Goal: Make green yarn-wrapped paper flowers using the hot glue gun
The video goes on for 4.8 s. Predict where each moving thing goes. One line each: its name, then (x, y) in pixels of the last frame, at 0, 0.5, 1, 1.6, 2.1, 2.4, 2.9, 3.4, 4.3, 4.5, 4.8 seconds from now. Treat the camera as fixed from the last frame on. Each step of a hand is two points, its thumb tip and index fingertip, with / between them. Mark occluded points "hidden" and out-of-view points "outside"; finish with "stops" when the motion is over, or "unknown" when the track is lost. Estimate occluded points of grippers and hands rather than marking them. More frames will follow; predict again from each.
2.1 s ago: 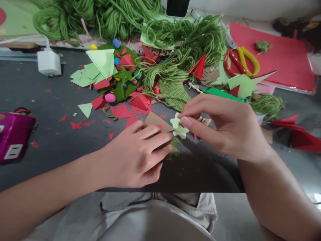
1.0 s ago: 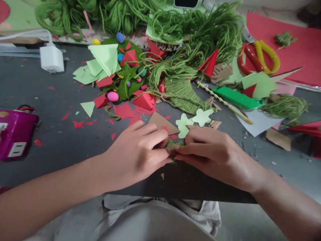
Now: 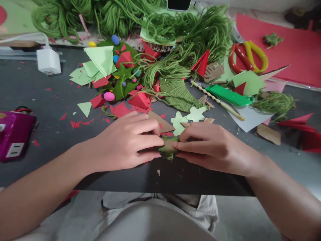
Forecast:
green yarn-wrapped cardboard flower: (169, 147) (172, 136) (175, 125) (170, 105) (168, 106) (167, 102) (179, 117) (176, 127) (174, 127) stops
left hand: (159, 149)/(158, 146) (161, 136)/(161, 137) (164, 125)/(158, 128) (158, 110)/(156, 114) (156, 111)/(153, 114) (154, 109)/(151, 113) (166, 121)/(162, 127) (176, 134)/(168, 135) (177, 141)/(167, 138) (175, 140)/(167, 141) (171, 139)/(161, 144)
right hand: (182, 152)/(174, 149) (182, 132)/(180, 136) (187, 118)/(188, 132) (167, 141)/(165, 141) unknown

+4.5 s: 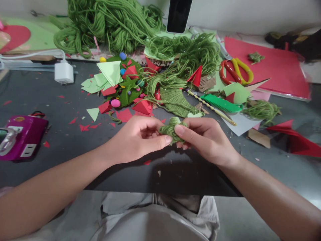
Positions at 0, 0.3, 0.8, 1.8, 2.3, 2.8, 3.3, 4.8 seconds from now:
green yarn-wrapped cardboard flower: (173, 130) (172, 130) (174, 133) (172, 131) (171, 129) (171, 129) (172, 132) (171, 154)
left hand: (174, 141)/(167, 142) (171, 139)/(162, 144) (169, 136)/(164, 147) (175, 134)/(158, 145) (172, 133)/(158, 142) (170, 132)/(157, 142) (168, 138)/(163, 141) (160, 152)/(169, 150)
right hand: (172, 133)/(180, 144) (172, 140)/(177, 144) (168, 142)/(179, 145) (189, 117)/(177, 119) (196, 111)/(202, 130) (213, 102)/(220, 129) (200, 112)/(195, 118) (185, 157)/(171, 158)

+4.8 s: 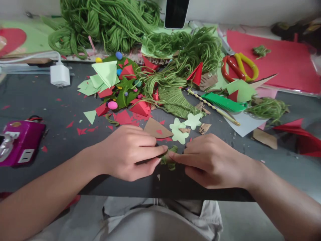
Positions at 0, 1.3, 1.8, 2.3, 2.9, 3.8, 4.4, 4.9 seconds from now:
green yarn-wrapped cardboard flower: (170, 158) (171, 155) (172, 143) (172, 133) (176, 137) (167, 145) (170, 140) (170, 139)
left hand: (158, 156)/(168, 153) (163, 160)/(157, 153) (162, 142)/(157, 148) (161, 133)/(159, 137) (167, 144)/(156, 154) (168, 150)/(147, 156) (171, 146)/(153, 153) (172, 153)/(153, 155)
right hand: (185, 160)/(171, 161) (180, 163)/(170, 154) (173, 156)/(173, 141) (169, 149)/(188, 156) (171, 149)/(192, 152) (168, 163)/(176, 157) (169, 145)/(187, 154) (169, 141)/(183, 152)

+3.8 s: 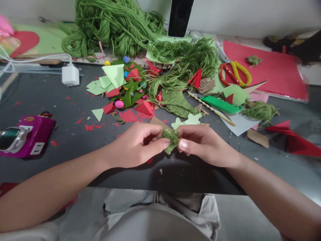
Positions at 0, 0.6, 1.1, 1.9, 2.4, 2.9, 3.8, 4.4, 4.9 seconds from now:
green yarn-wrapped cardboard flower: (171, 140) (173, 136) (173, 135) (175, 156) (171, 154) stops
short green yarn strand: hidden hidden hidden hidden hidden hidden (151, 94) (187, 124) (185, 130)
left hand: (171, 143)/(153, 149) (174, 141)/(158, 147) (175, 146)/(158, 148) (158, 153)/(162, 146) (137, 105)/(138, 102) (135, 99)/(137, 101) (117, 73)/(111, 80) (155, 120)/(161, 95) (171, 127)/(166, 131)
right hand: (173, 151)/(178, 150) (174, 137)/(189, 147) (172, 135)/(185, 146) (178, 153)/(177, 150) (177, 145)/(177, 144) (180, 136)/(180, 138) (191, 109)/(190, 114) (198, 121)/(196, 125) (204, 125)/(200, 128)

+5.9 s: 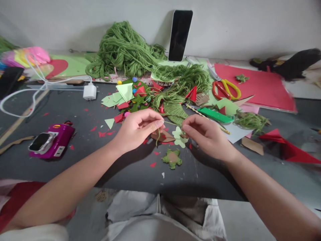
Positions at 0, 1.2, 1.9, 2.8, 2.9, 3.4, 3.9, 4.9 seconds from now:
short green yarn strand: (168, 123) (172, 115) (170, 123) (172, 134) (174, 133) (159, 116) (162, 134) (173, 157)
brown cardboard wedge: (162, 137) (162, 137) (162, 137) (162, 137) (182, 140) (195, 148) stops
left hand: (165, 123)/(162, 125) (150, 120)/(153, 111) (155, 125)/(155, 128) (171, 137)/(171, 137) (169, 137)/(170, 136) (148, 113)/(146, 115) (155, 130)/(157, 131) (169, 159)/(169, 153)
right hand: (183, 127)/(185, 131) (191, 118)/(191, 119) (201, 116)/(203, 119) (181, 141)/(171, 135) (187, 136)/(177, 134) (196, 125)/(194, 128) (190, 133)/(187, 132) unknown

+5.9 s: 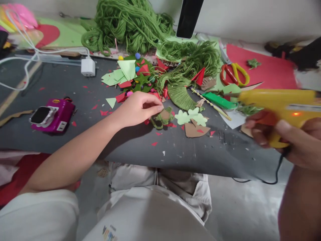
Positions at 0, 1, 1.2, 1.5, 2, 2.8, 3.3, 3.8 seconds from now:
yellow hot glue gun: (283, 109) (201, 120) (201, 120) (203, 122) (204, 122) (204, 121) (207, 123) (207, 123)
left hand: (164, 110)/(162, 112) (155, 119)/(157, 116) (154, 119)/(157, 118) (154, 120)/(156, 118) (154, 119)/(156, 119) (156, 120)/(155, 120) stops
right hand: (258, 119)/(245, 121) (186, 130)/(185, 130) (186, 128)/(186, 129) (188, 131)/(187, 130) (190, 133)/(186, 128) (188, 129)/(188, 128) (192, 135)/(190, 132) (193, 136)/(186, 127)

